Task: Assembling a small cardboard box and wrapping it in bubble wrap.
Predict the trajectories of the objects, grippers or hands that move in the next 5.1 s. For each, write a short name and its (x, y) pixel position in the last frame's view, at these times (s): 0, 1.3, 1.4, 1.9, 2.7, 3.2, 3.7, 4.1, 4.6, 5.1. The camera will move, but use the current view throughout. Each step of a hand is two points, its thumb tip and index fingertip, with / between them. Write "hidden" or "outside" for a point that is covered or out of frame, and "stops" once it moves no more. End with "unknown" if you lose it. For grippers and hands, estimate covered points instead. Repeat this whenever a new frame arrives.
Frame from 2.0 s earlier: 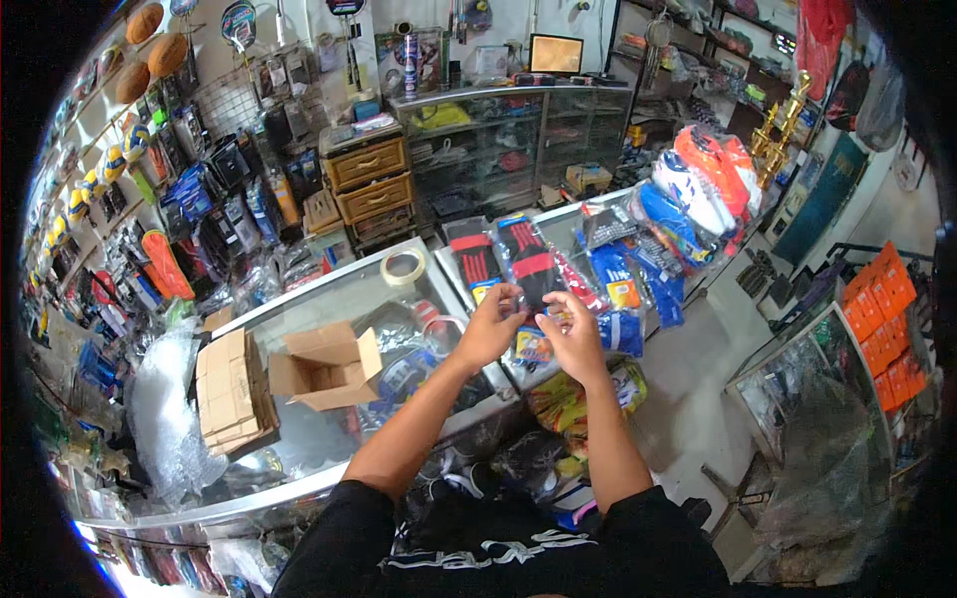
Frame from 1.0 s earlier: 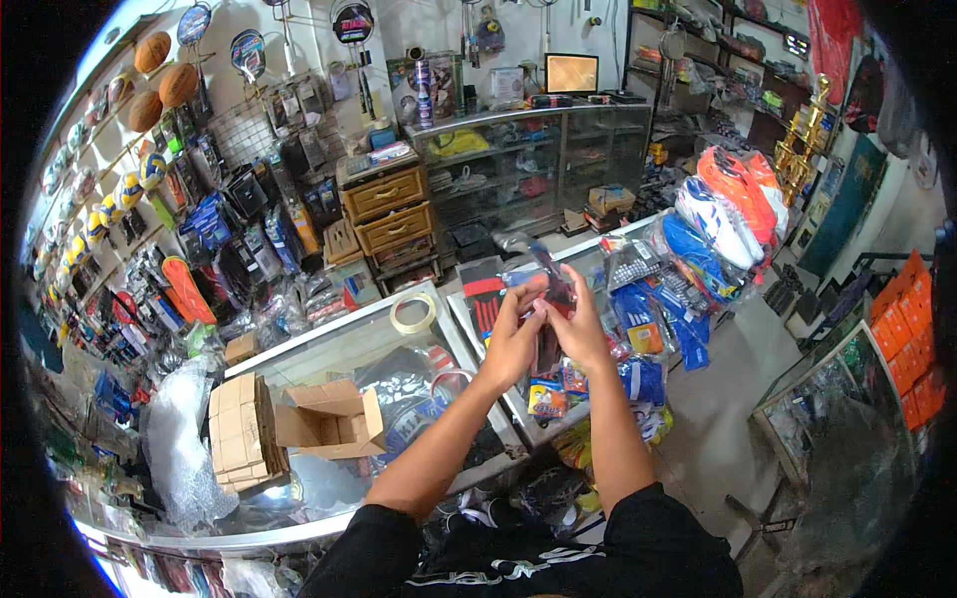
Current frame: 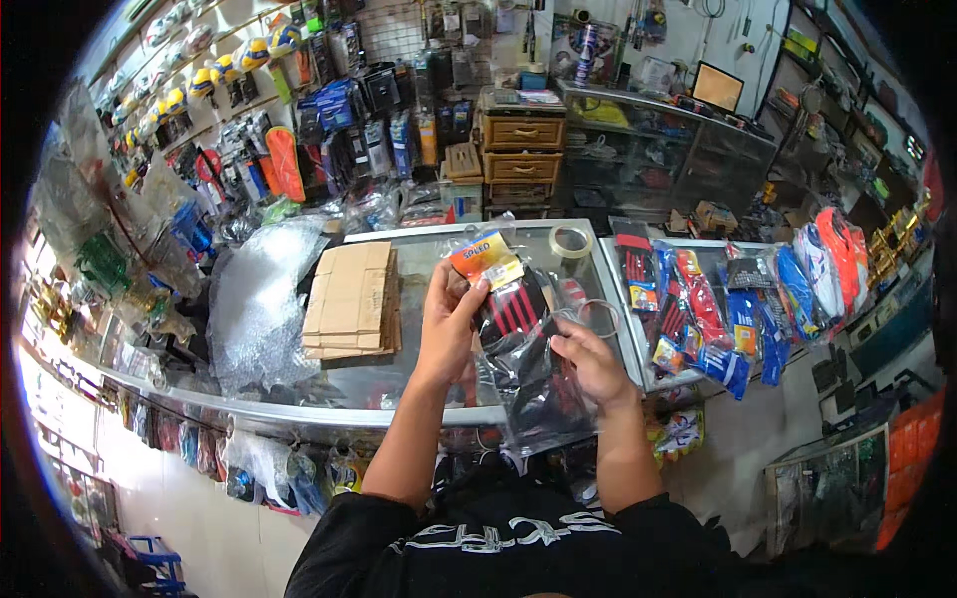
black and red wrist wrap in plastic packet: (517, 332) (467, 350) (465, 346) (456, 331) (489, 290) (488, 278) (486, 302) (484, 311) (501, 305) (498, 304)
left hand: (483, 279)/(474, 255) (430, 316)/(465, 306) (445, 323)/(462, 303) (457, 358)/(451, 301) (455, 317)/(454, 257) (465, 292)/(456, 254) (460, 322)/(455, 285) (461, 326)/(448, 288) (476, 343)/(457, 290) (475, 336)/(471, 305)
right hand: (552, 337)/(535, 313) (509, 329)/(490, 339) (512, 340)/(487, 343) (512, 343)/(512, 282) (510, 296)/(512, 255) (505, 282)/(501, 261) (506, 309)/(490, 274) (495, 318)/(485, 296) (501, 322)/(506, 303) (510, 356)/(543, 304)

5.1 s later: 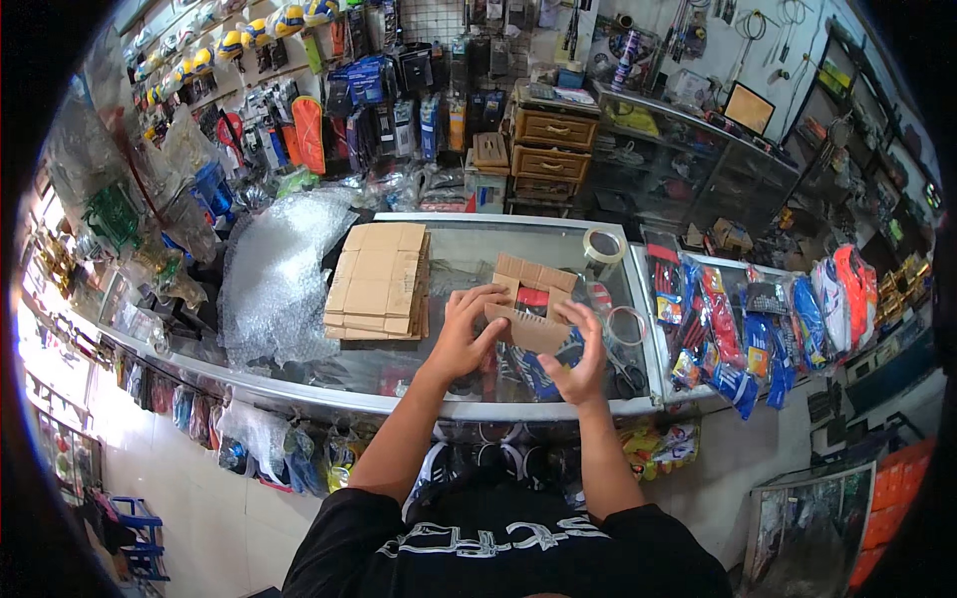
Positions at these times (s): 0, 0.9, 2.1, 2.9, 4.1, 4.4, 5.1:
small cardboard box: (531, 305) (525, 307) (517, 284) stops
left hand: (505, 329)/(505, 297) (494, 307)/(486, 288) (506, 319)/(508, 290) (601, 358)/(603, 345) (591, 345)/(589, 337) (573, 338)/(572, 331) (575, 337)/(573, 329)
right hand: (541, 353)/(578, 304) (542, 323)/(553, 301) (516, 347)/(526, 307) (622, 369)/(626, 343) (623, 342)/(621, 337) (626, 335)/(625, 326) (618, 384)/(623, 371)

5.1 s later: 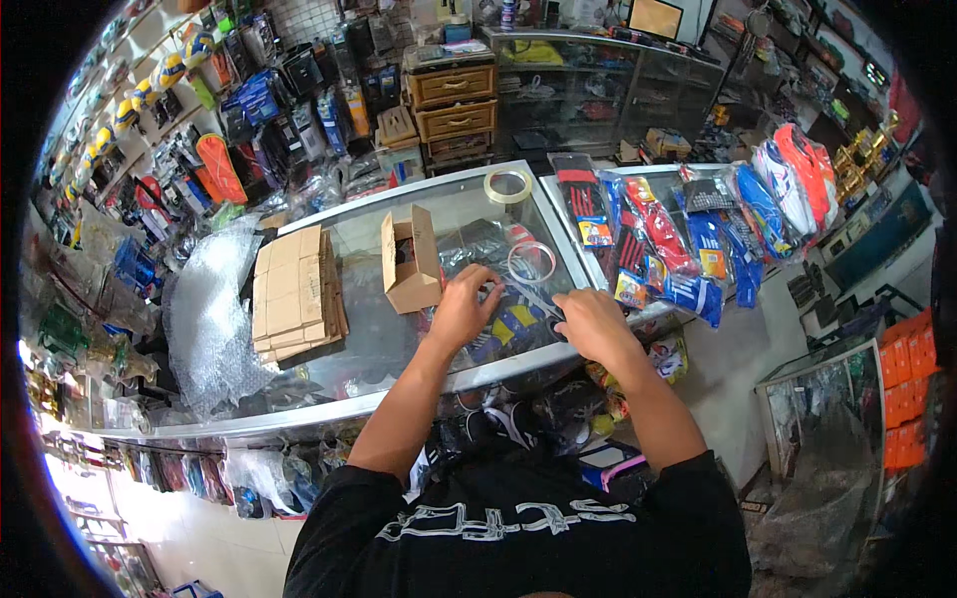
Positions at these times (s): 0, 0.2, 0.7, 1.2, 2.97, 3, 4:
black-handled scissors: (549, 309) (549, 313) (565, 316) (556, 334) (547, 272) stops
left hand: (501, 289)/(496, 282) (499, 288)/(494, 279) (503, 298)/(501, 275) (504, 304)/(505, 273) (413, 276)/(396, 270) (408, 275)/(391, 268) (417, 281)/(400, 275)
right hand: (561, 325)/(563, 310) (570, 321)/(570, 318) (562, 326)/(566, 328) (547, 332)/(552, 348) (465, 269)/(461, 252) (460, 267)/(456, 247) (422, 275)/(423, 270)

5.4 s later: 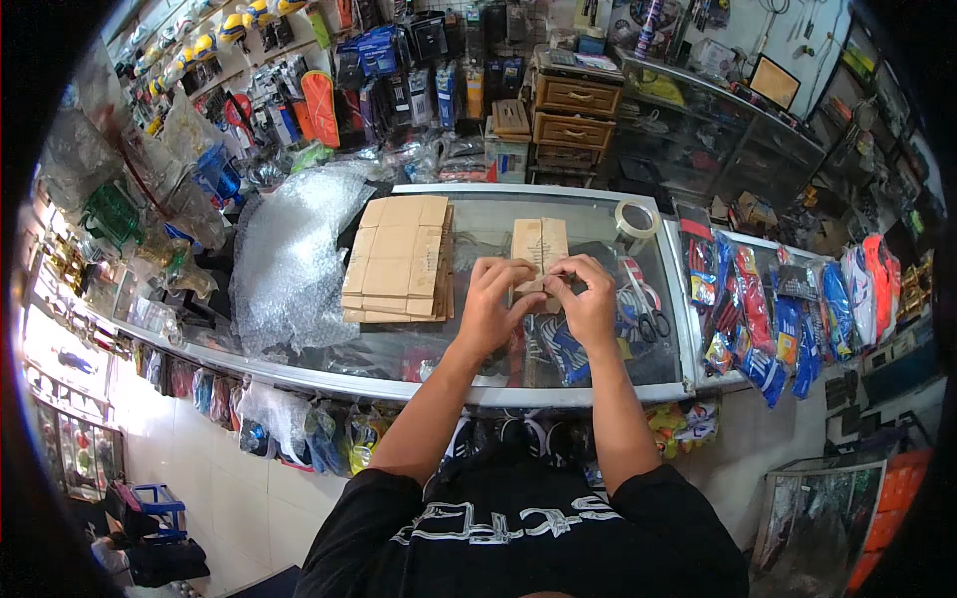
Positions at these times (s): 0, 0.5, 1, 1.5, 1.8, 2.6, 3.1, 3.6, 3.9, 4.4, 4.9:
small cardboard box: (540, 256) (538, 255) (539, 256) (557, 252) (599, 247) (610, 255) stops
left hand: (539, 298)/(531, 277) (536, 298)/(532, 282) (534, 300)/(537, 284) (548, 297)/(571, 271) (585, 292)/(606, 269) (488, 308)/(496, 268) (327, 302)/(313, 281) (305, 301)/(278, 283) (308, 302)/(297, 290) (299, 296)/(296, 290) (276, 295)/(279, 293)
right hand: (543, 277)/(555, 271) (545, 288)/(546, 280) (558, 287)/(559, 286) (570, 283)/(571, 272) (600, 273)/(606, 266) (523, 277)/(549, 254) (317, 289)/(328, 256) (320, 290)/(324, 254) (324, 285)/(319, 249) (315, 278)/(336, 238) (303, 314)/(312, 245)

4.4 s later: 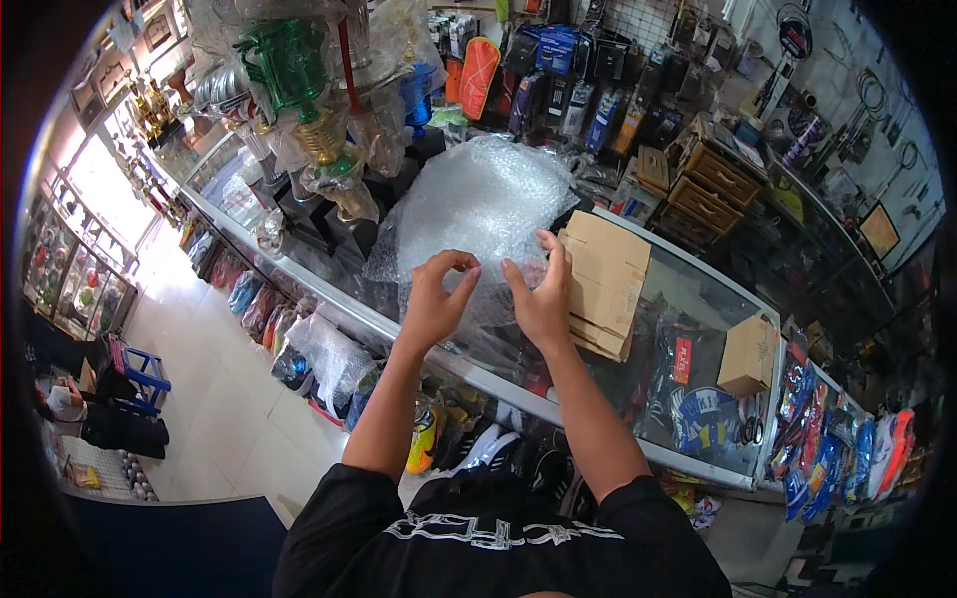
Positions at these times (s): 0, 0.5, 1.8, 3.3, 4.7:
small cardboard box: (746, 356) (746, 356) (746, 356) (751, 343) (693, 352)
sheet of bubble wrap: (478, 232) (479, 246) (666, 362) stops
left hand: (473, 272)/(469, 264) (456, 262)/(455, 261) (652, 424)/(682, 385) (758, 338)/(742, 298) (635, 429)/(648, 408)
right hand: (503, 263)/(537, 232) (489, 299)/(516, 228) (696, 417)/(723, 382) (716, 369)/(766, 355) (703, 390)/(730, 358)

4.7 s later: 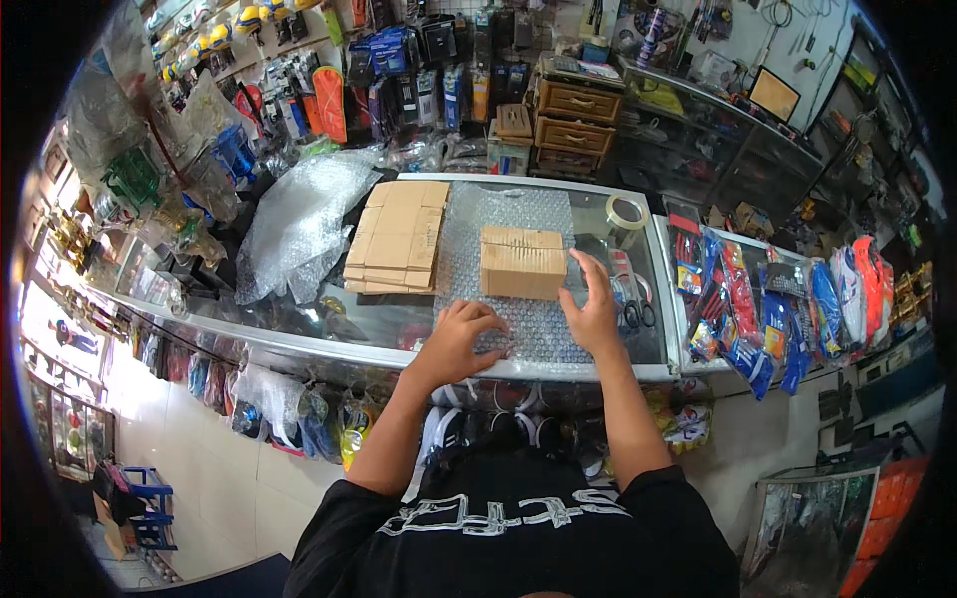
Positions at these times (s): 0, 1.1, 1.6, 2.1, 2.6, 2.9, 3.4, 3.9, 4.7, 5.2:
small cardboard box: (522, 262) (522, 262) (531, 283) (527, 284) (530, 295) (531, 302) (526, 303) (529, 303) (534, 286) (533, 281)
sheet of bubble wrap: (508, 277) (505, 256) (511, 262) (510, 262) (516, 274) (520, 290) (519, 290) (521, 289) (526, 286) (530, 284)
left hand: (497, 355)/(501, 330) (480, 348)/(467, 279) (493, 276)/(504, 267) (487, 269)/(490, 259) (505, 282)/(506, 271) (505, 262)/(501, 272) (501, 279)/(513, 272) (507, 337)/(510, 268) (517, 266)/(488, 277) (502, 292)/(495, 247)
right hand: (562, 294)/(572, 251) (561, 286)/(564, 279) (566, 293)/(573, 289) (554, 274)/(562, 279) (557, 273)/(564, 285) (554, 275)/(558, 282) (573, 282)/(564, 277) (540, 352)/(567, 279) (556, 292)/(563, 279) (565, 282)/(583, 257)

